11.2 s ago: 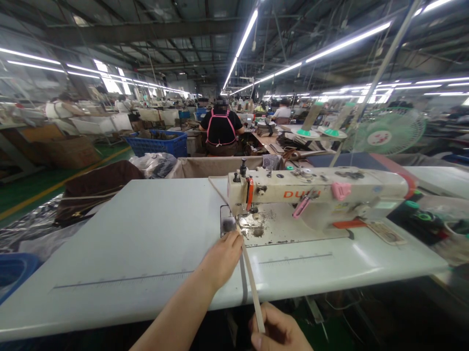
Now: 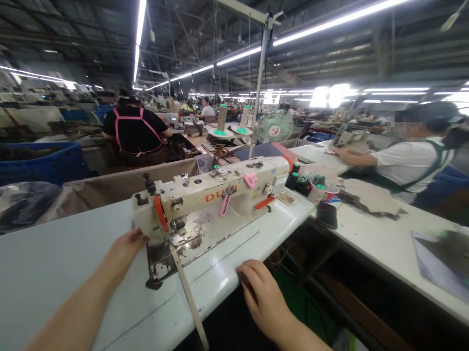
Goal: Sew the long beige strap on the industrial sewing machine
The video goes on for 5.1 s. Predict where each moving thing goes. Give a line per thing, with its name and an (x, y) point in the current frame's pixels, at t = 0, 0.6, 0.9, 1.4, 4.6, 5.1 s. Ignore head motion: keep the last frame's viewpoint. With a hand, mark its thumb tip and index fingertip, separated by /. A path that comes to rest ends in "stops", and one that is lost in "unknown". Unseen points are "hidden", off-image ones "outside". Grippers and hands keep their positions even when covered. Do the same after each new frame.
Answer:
right hand: (248, 280)/(236, 270) (228, 278)/(224, 258) (229, 286)/(226, 263) (231, 283)/(229, 263) (231, 278)/(224, 257) (229, 280)/(223, 259)

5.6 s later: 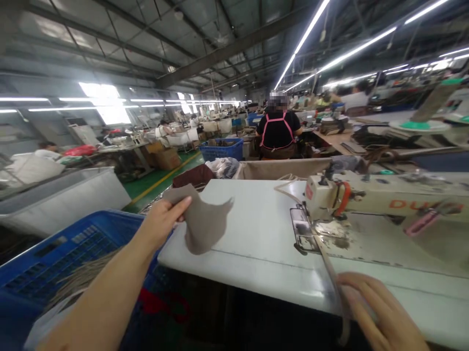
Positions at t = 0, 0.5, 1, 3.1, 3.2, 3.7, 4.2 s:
larger gray fabric piece: (202, 220) (289, 256) (300, 266) (219, 220) (229, 223) stops
smaller gray fabric piece: hidden hidden hidden (369, 286) (348, 272) (355, 268) (373, 263)
left hand: (191, 198)/(182, 216) (286, 218)/(270, 229) (278, 267)/(290, 222) (225, 225)/(221, 214) (230, 230)/(229, 218) (245, 242)/(241, 224) (245, 240)/(243, 227)
right hand: (349, 292)/(338, 280) (320, 312)/(315, 256) (331, 280)/(316, 263) (361, 294)/(357, 270) (343, 287)/(333, 260) (338, 269)/(343, 249) (352, 267)/(366, 243)

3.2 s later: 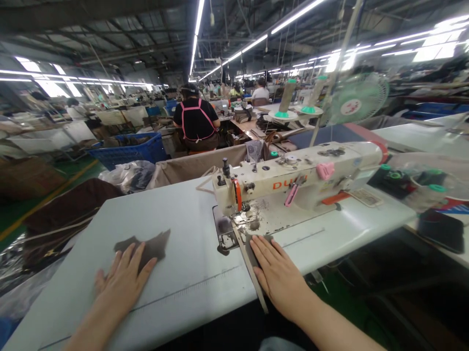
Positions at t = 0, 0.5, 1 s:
larger gray fabric piece: (142, 252) (134, 261) (136, 261)
smaller gray fabric piece: (259, 250) (264, 242) (273, 232)
left hand: (144, 262)/(142, 245) (164, 269)/(156, 248) (163, 267)/(160, 250)
right hand: (257, 266)/(248, 244) (253, 249)/(255, 228) (262, 242)/(267, 217)

